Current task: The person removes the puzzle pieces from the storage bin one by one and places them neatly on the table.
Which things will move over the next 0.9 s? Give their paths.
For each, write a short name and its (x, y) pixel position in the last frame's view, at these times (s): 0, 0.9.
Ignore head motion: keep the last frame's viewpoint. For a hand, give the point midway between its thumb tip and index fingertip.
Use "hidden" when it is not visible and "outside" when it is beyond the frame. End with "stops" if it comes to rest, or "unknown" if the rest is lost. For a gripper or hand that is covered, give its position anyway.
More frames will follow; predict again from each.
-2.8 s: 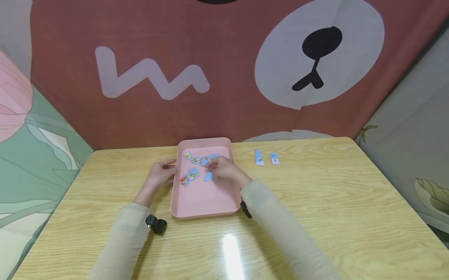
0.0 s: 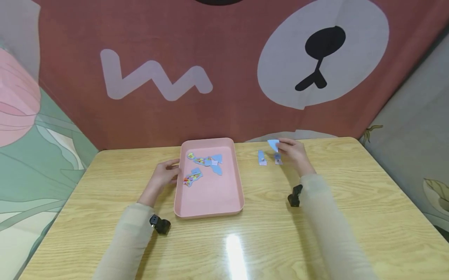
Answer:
blue triangular puzzle piece: (274, 145) (292, 156)
right hand: (280, 141) (299, 153)

